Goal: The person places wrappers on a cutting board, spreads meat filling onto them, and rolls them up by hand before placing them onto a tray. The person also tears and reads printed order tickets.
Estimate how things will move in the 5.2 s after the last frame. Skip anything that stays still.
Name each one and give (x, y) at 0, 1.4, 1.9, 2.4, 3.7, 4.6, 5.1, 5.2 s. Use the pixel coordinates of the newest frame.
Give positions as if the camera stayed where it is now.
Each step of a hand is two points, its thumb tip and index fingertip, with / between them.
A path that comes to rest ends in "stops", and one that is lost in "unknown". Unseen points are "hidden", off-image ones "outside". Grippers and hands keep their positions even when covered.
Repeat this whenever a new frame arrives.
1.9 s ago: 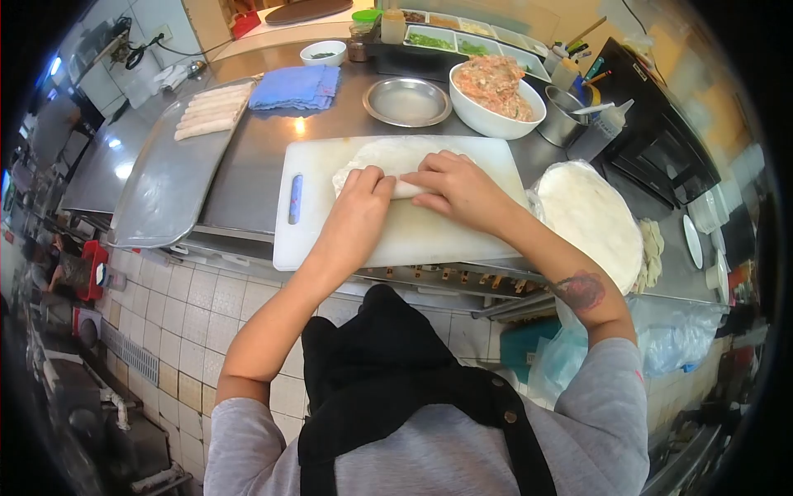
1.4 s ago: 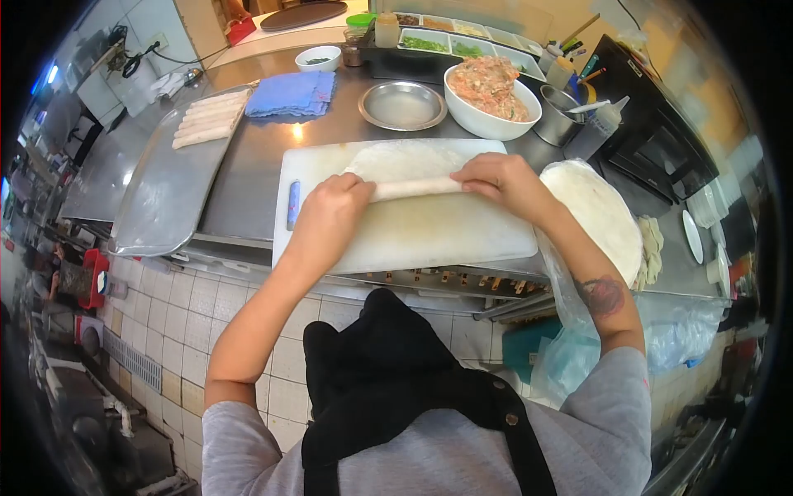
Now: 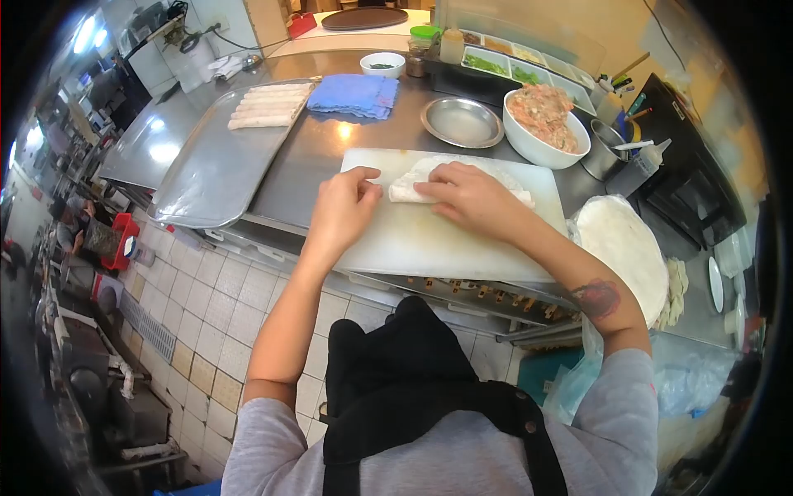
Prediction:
filled spring roll: (456, 195) (455, 194) (452, 196) (437, 192) (447, 189) (420, 195) (465, 195) (466, 195)
left hand: (376, 191)/(375, 176) (395, 181)/(392, 171) (396, 186)/(393, 174) (388, 179)/(383, 163) (410, 184)/(403, 172) (393, 210)/(399, 195) (398, 204)/(406, 189) (401, 207)/(411, 193)
right hand: (441, 207)/(425, 190) (431, 207)/(402, 193) (433, 206)/(400, 195) (432, 205)/(403, 197) (430, 210)/(405, 199) (454, 203)/(426, 188) (524, 213)/(514, 192) (524, 212)/(513, 191)

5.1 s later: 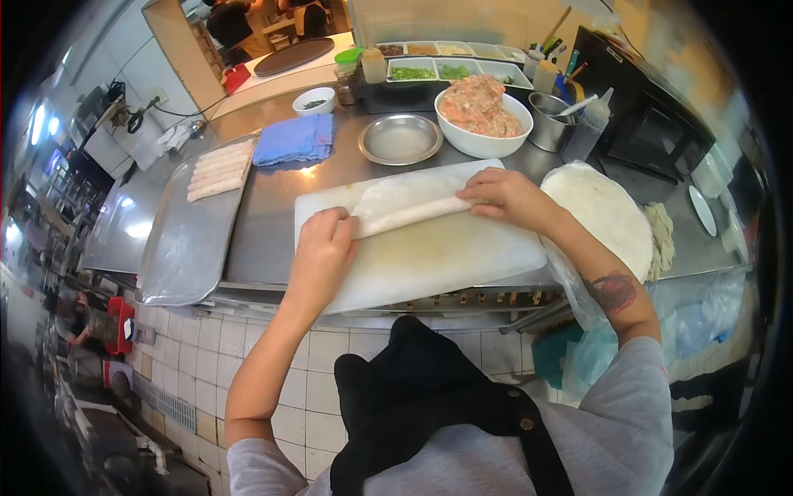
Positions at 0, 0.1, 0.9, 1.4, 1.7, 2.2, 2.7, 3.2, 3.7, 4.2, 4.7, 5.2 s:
filled spring roll: (413, 215) (414, 214) (399, 207) (409, 203) (409, 199) (399, 190) (411, 200) (414, 221) (406, 201) (424, 245) (432, 261) (444, 261)
left hand: (352, 241)/(354, 226) (355, 243)/(360, 228) (352, 221)/(362, 207) (381, 225)/(392, 200) (374, 219)/(385, 201) (385, 207)/(382, 203) (392, 218)/(392, 207) (407, 249)/(395, 213) (411, 224)/(395, 186) (411, 259)/(411, 242) (450, 303)/(422, 249) (452, 315)/(431, 255)
right hand: (478, 213)/(462, 195) (477, 212)/(461, 195) (445, 211)/(417, 197) (434, 212)/(414, 194) (443, 202)/(427, 190) (431, 197)/(411, 183) (431, 203)/(413, 189) (448, 246)/(423, 209) (411, 213)/(398, 180) (440, 253)/(424, 237) (445, 286)/(433, 242) (440, 292)/(434, 248)

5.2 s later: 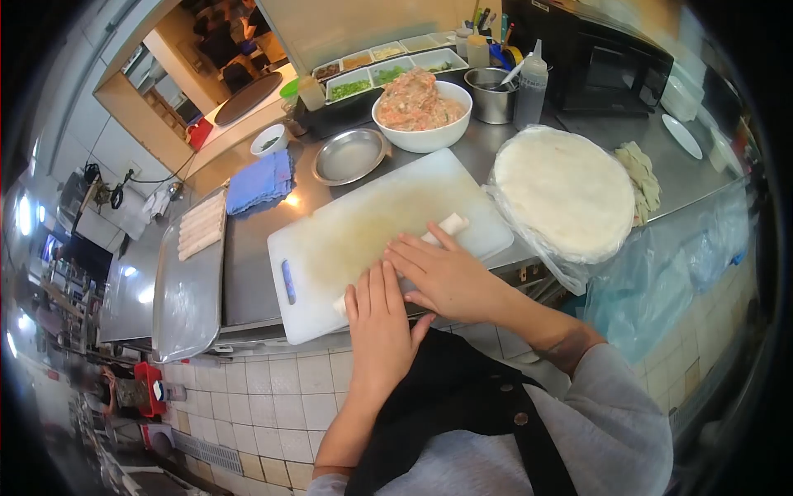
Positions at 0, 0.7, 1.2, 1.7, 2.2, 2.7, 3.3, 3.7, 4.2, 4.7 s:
filled spring roll: (401, 265) (378, 262) (175, 253) (199, 254) (194, 257) (199, 249) stops
thin round wrapper: hidden hidden hidden hidden hidden hidden hidden hidden (567, 185) (518, 222)
left hand: (426, 314)/(388, 263) (368, 277)/(367, 259) (173, 247)/(171, 250) (201, 238)/(200, 245) (210, 230)/(210, 241) (158, 247)/(169, 249) (198, 235)/(173, 240) (257, 277)/(224, 259) unknown
right hand: (407, 295)/(391, 255) (439, 245)/(413, 214) (474, 263)/(459, 241) (468, 264)/(455, 244) (466, 264)/(455, 244) (466, 262)/(457, 244) (466, 262)/(458, 243) (503, 251)/(502, 226) (580, 224)/(578, 211) (517, 141)/(524, 152)

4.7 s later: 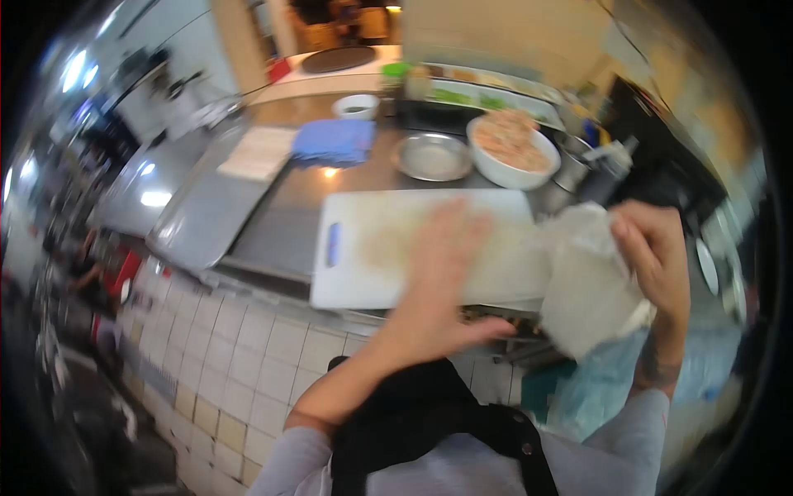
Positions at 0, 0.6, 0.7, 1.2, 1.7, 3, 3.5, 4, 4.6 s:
thin round wrapper: (590, 279) (453, 268) (451, 250) (441, 256) (445, 257) (441, 254) (438, 254) (436, 256) (431, 252)
left hand: (495, 313)/(477, 209) (413, 209)/(412, 209) (392, 201)/(388, 197) (380, 218)/(380, 197) (380, 241)/(380, 219) (404, 261)/(411, 240) (393, 245)/(390, 208) (394, 246)/(380, 203) (384, 237)/(368, 197)
right hand: (618, 218)/(614, 228) (514, 239)/(503, 215) (500, 222)/(494, 209) (496, 224)/(501, 223) (488, 206)/(491, 202) (521, 230)/(513, 227) (433, 189)/(435, 178) (401, 229)/(406, 204) (474, 262)/(502, 246)

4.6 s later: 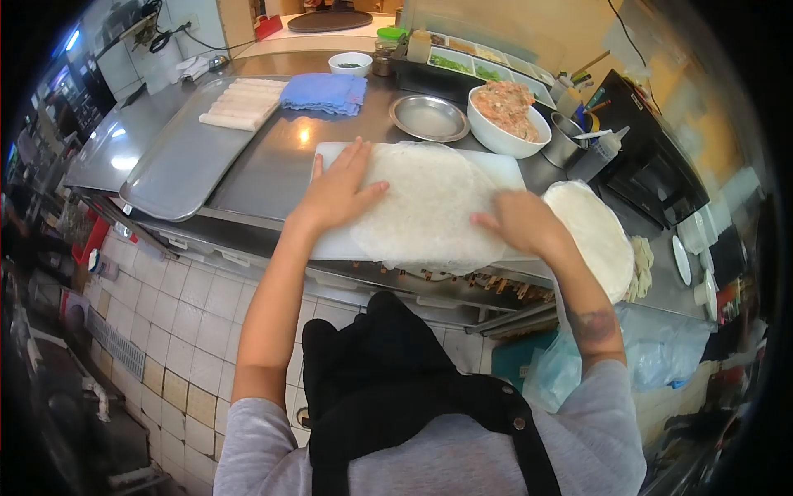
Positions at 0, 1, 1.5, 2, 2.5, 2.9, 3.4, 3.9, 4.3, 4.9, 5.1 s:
left hand: (381, 188)/(365, 147) (323, 195)/(337, 165) stops
right hand: (472, 218)/(497, 207) (363, 274)/(348, 217) (516, 95)/(528, 75) (510, 106)/(517, 94) (510, 102)/(511, 84) (513, 107)/(521, 96) (504, 87)/(505, 87) (512, 103)/(521, 100) (519, 145)/(529, 129) (513, 136)/(528, 127) (511, 129)/(525, 125)

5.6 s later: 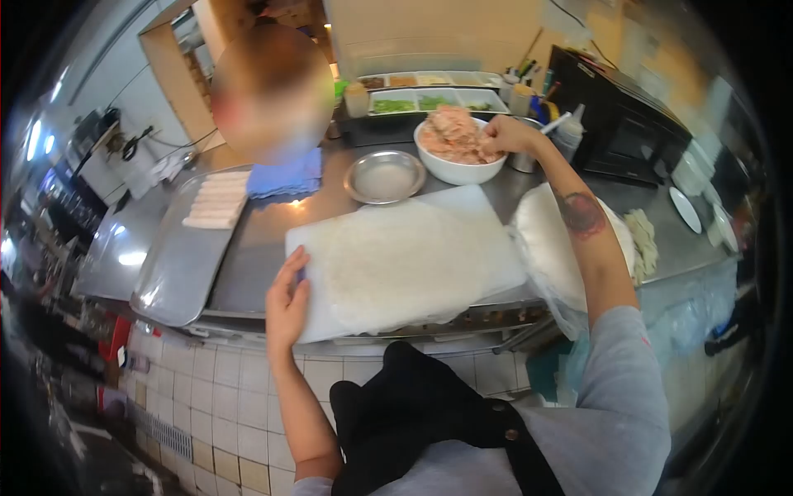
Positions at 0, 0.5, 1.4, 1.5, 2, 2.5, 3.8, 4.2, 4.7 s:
portion of meat filling: hidden (488, 143) (420, 224) (404, 264) (394, 289) (388, 282) (382, 286) (385, 289) (397, 286)
left hand: (303, 285)/(308, 257) (303, 287)/(308, 258) (302, 284)/(305, 257) (304, 284)/(303, 256) (380, 293)/(382, 280) (379, 288)/(374, 267) (380, 299)/(372, 271) (381, 299)/(378, 281) (385, 298)/(383, 271)
right hand: (485, 157)/(486, 149) (483, 167)/(489, 145) (433, 251)/(428, 228) (418, 272)/(408, 247) (396, 289)/(397, 282) (395, 295)/(391, 270) (392, 283)/(387, 264) (395, 295)/(387, 278) (439, 248)/(432, 252)

